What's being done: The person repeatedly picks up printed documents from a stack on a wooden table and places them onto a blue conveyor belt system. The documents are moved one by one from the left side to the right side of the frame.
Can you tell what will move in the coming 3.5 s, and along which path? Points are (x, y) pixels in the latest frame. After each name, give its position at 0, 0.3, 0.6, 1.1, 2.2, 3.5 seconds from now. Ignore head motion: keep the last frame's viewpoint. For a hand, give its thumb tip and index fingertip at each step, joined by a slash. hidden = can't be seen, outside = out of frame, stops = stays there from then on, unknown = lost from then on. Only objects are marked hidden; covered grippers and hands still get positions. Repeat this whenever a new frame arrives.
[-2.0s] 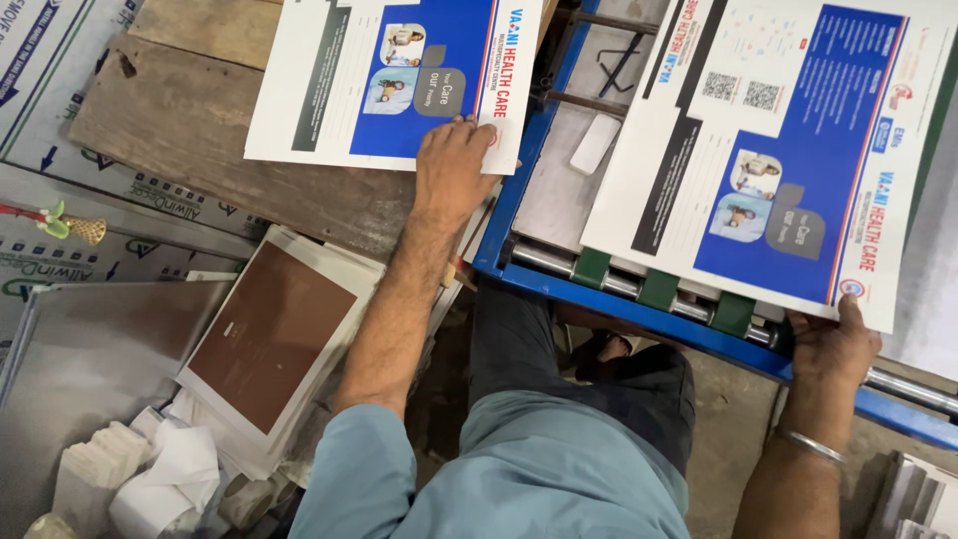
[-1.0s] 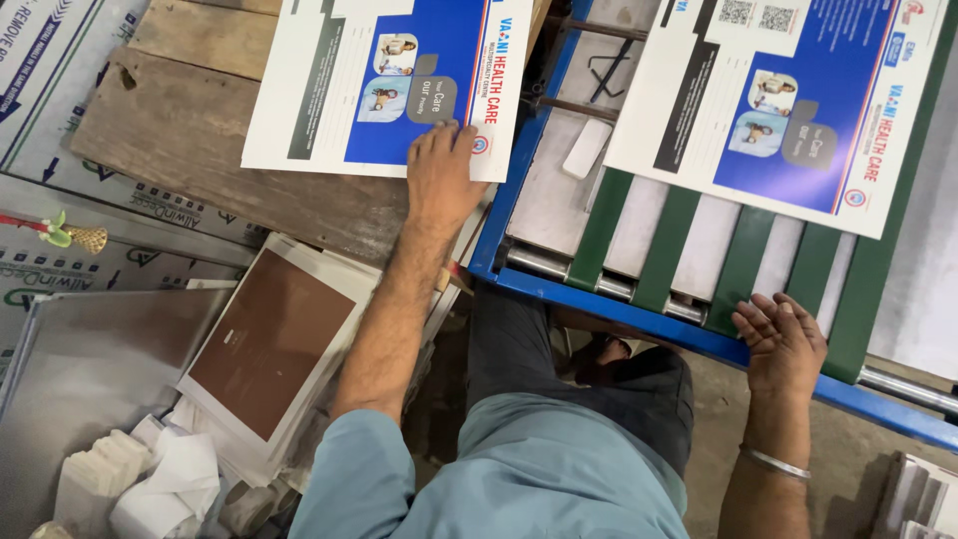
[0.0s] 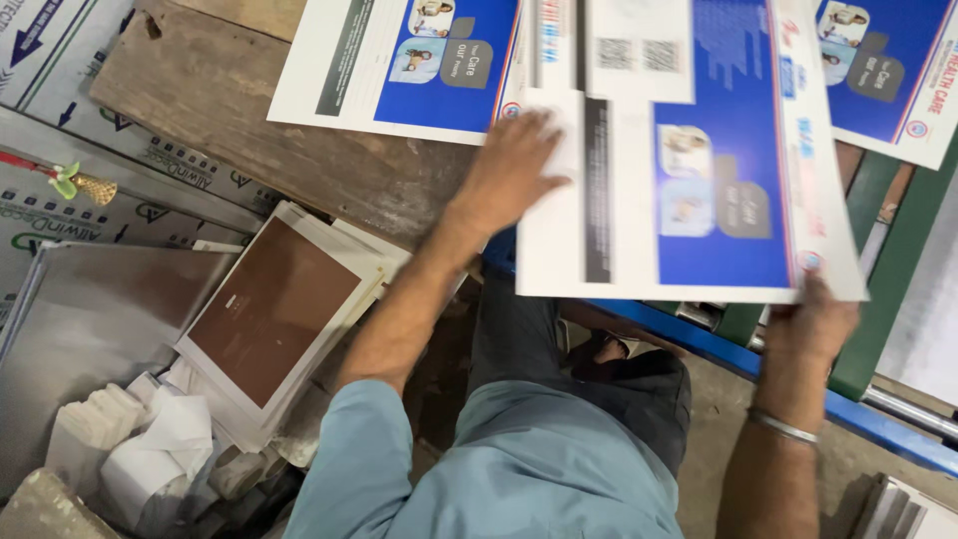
printed blue and white sheet: (681, 127) (811, 154) (792, 177) (773, 201) (799, 105) (799, 105)
printed blue and white sheet: (404, 52) (404, 52) (404, 52) (404, 52) (404, 52) (788, 164)
left hand: (570, 186)/(558, 128) (518, 143)/(526, 103) (511, 153)/(526, 114) (510, 154)/(528, 115) (518, 159)/(517, 113) outside
right hand: (812, 260)/(829, 232) (898, 305)/(912, 289) (880, 340)/(891, 326) (847, 363)/(865, 350) (845, 312)/(829, 305) (877, 336)/(894, 322)

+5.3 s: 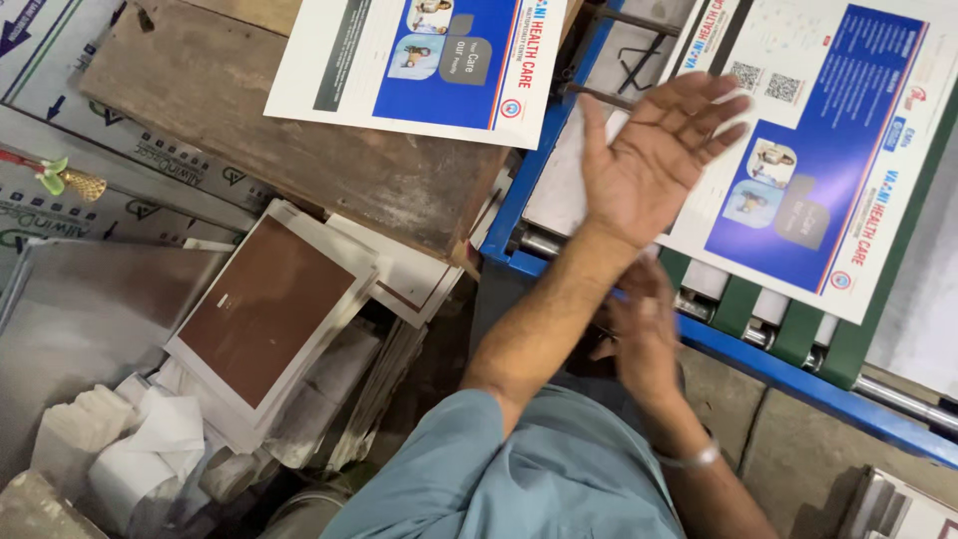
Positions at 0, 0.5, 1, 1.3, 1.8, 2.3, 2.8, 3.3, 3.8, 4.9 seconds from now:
printed blue and white sheet: (422, 52) (422, 52) (422, 52) (422, 52) (422, 52) (405, 37) (411, 25) (723, 68) (809, 95) (849, 6)
left hand: (578, 95)/(698, 96) (748, 183)/(808, 149) (641, 329)/(701, 265) (614, 281)/(676, 245) (547, 145)/(543, 72) (517, 71)/(515, 72) (455, 91)/(456, 70) (557, 191)/(554, 127) (497, 151)/(503, 125) (501, 117)/(513, 84)
right hand: (661, 298)/(651, 261) (748, 192)/(773, 131) (688, 502)/(613, 390) (638, 394)/(578, 362) (733, 185)/(763, 129) (705, 222)/(718, 200) (671, 227)/(672, 206) (777, 228)/(807, 210) (849, 234)/(868, 220) (698, 214)/(686, 197)

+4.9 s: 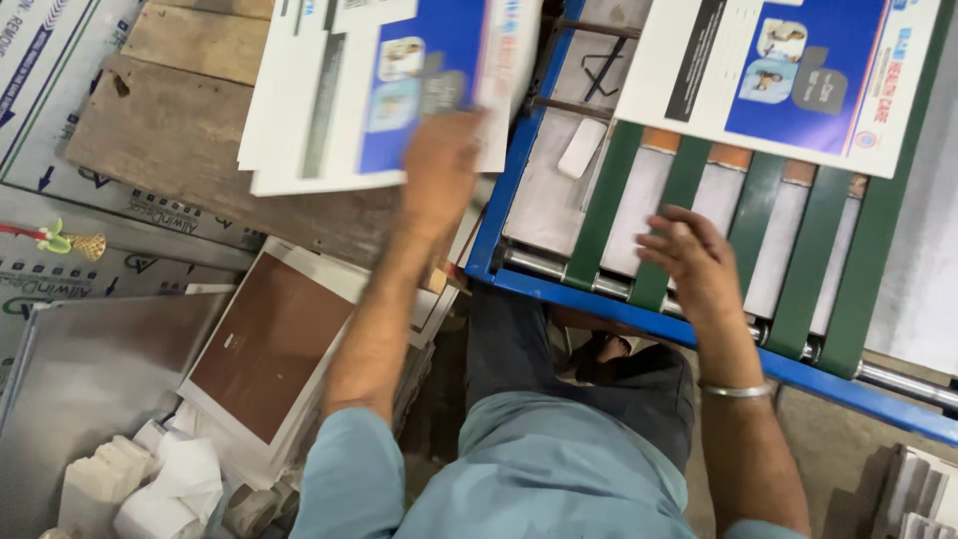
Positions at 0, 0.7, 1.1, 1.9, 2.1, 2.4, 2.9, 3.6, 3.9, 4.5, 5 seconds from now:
printed blue and white sheet: (397, 75) (734, 106) (742, 164) (765, 138) (773, 121) (784, 75) (784, 75) (784, 75) (784, 75) (784, 75) hidden
printed blue and white sheet: hidden (393, 82) (393, 82) (393, 82) (393, 82) (393, 82) (393, 80) (589, 110) (746, 140) (746, 172) (731, 176)
left hand: (476, 154)/(485, 122) (485, 160)/(489, 129) (477, 178)/(487, 150) (499, 183)/(487, 147) (502, 178)/(484, 145) (487, 179)/(474, 139) (456, 168)/(460, 133) (573, 238)/(566, 182) (486, 169)/(489, 136) (506, 187)/(489, 145) (504, 192)/(488, 153)
right hand: (679, 230)/(667, 214) (865, 246)/(886, 228) (850, 325)/(874, 320) (847, 285)/(861, 271) (853, 280)/(843, 268) (846, 309)/(833, 306) (794, 300)/(784, 290) (732, 238)/(737, 214) (877, 284)/(896, 262) (858, 336)/(877, 322) (836, 349)/(852, 329)

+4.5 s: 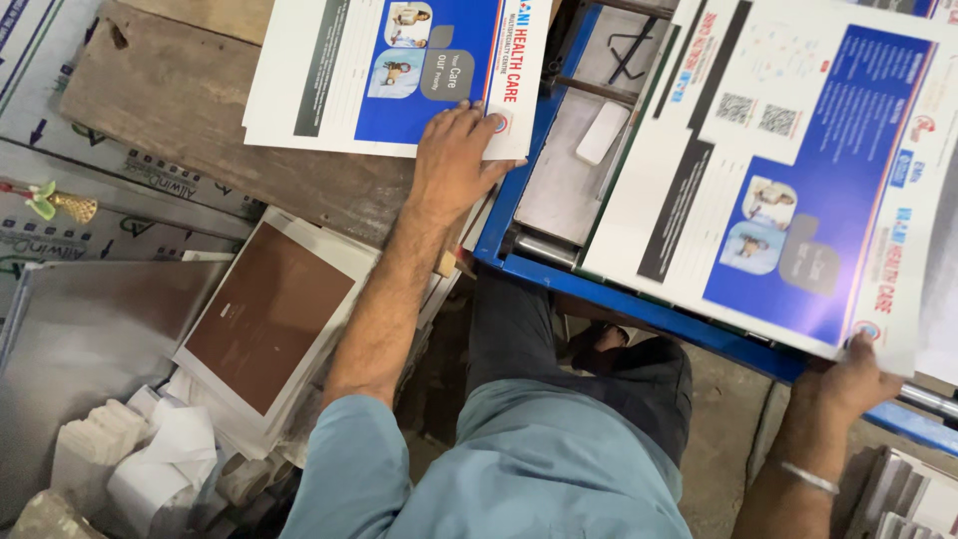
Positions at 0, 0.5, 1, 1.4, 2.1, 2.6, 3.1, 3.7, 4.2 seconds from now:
printed blue and white sheet: (778, 162) (776, 172) (809, 128) (840, 85) (840, 85) (840, 85) (840, 85) (840, 85) hidden
printed blue and white sheet: (401, 60) (401, 60) (401, 60) (401, 60) (419, 65) (654, 83) (816, 123) (774, 178) (777, 160)
left hand: (514, 163)/(497, 116) (511, 168)/(496, 125) (512, 172)/(494, 125) (495, 161)/(492, 120) (505, 131)/(514, 90) (544, 191)/(529, 121) (487, 157)/(488, 121) (485, 147)/(482, 109) (487, 147)/(481, 104)
right hand: (864, 330)/(884, 316) (841, 343)/(860, 323) (854, 291)/(853, 279) (839, 317)/(828, 309) (719, 228)/(705, 213) (805, 208)/(819, 173) (920, 274)/(936, 271) (860, 348)/(878, 341) (861, 325)/(884, 315)

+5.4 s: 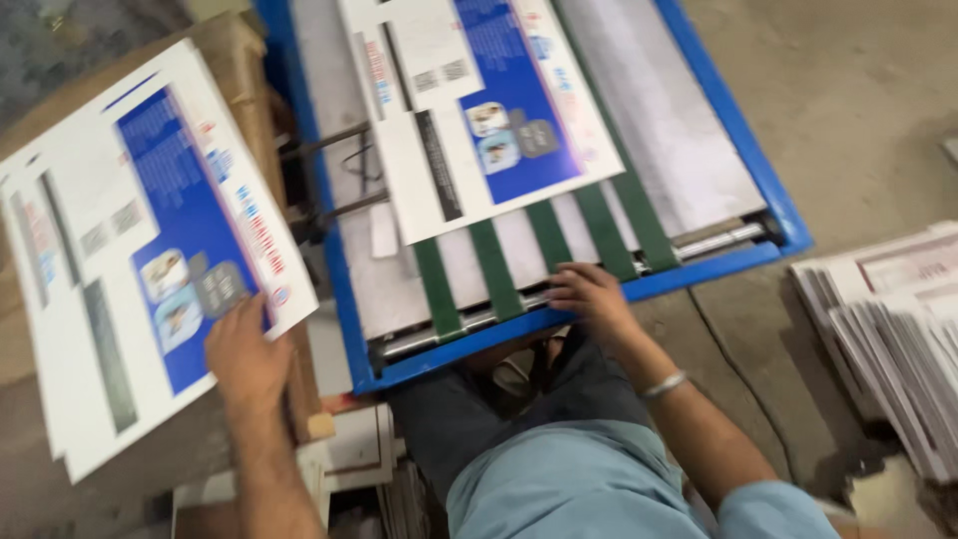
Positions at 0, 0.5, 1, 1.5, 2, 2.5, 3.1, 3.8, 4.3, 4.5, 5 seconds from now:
printed blue and white sheet: (157, 255) (292, 247) (453, 151) (463, 170) (417, 231) (388, 214) (299, 226) stops
printed blue and white sheet: hidden (152, 285) (152, 285) (152, 285) (152, 285) (152, 285) (152, 285) (233, 257) (447, 152) (514, 130) (531, 144)
left hand: (279, 323)/(259, 295) (402, 326)/(391, 288) outside outside (317, 308)/(279, 285) (300, 307)/(286, 295) (304, 313)/(280, 286) (368, 292)/(345, 261) (331, 288)/(294, 257) (295, 285)/(280, 262) (302, 303)/(285, 274)
right hand: (569, 272)/(560, 267) (427, 290)/(421, 277) (626, 205)/(638, 195) (677, 197)/(675, 186) (669, 248)/(669, 227) (648, 204)/(656, 192) (655, 220)/(650, 216) (489, 260)/(474, 245) (601, 193)/(599, 165) (652, 179)/(653, 164) (665, 212)/(681, 197)

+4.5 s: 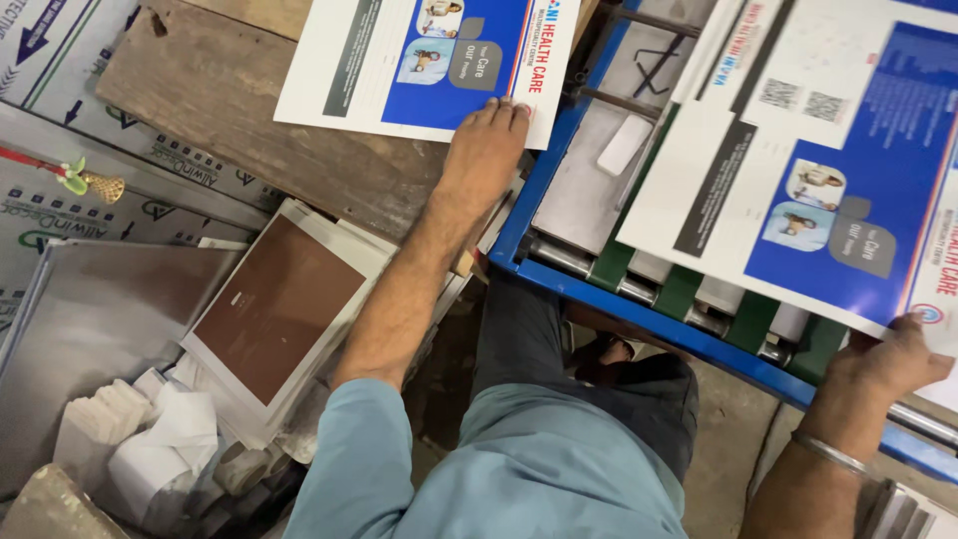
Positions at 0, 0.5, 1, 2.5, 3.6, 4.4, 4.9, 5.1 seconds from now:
printed blue and white sheet: (820, 150) (811, 175) (774, 213) (822, 104) hidden hidden hidden hidden
printed blue and white sheet: (431, 52) (431, 52) (431, 52) (421, 54) (839, 152) (783, 198) (783, 181) (793, 161)
left hand: (513, 135)/(520, 105) (508, 153)/(520, 119) (516, 161)/(519, 128) (480, 121)/(483, 88) (508, 140)/(518, 117) (521, 159)/(517, 126) (526, 157)/(513, 119) (524, 157)/(511, 118)
right hand: (913, 304)/(927, 291) (879, 341)/(908, 340) (833, 385)/(857, 363) (817, 313)/(804, 302) (932, 317)/(948, 310) (856, 369)/(879, 349) (859, 345)/(884, 342) (862, 319)/(880, 315)

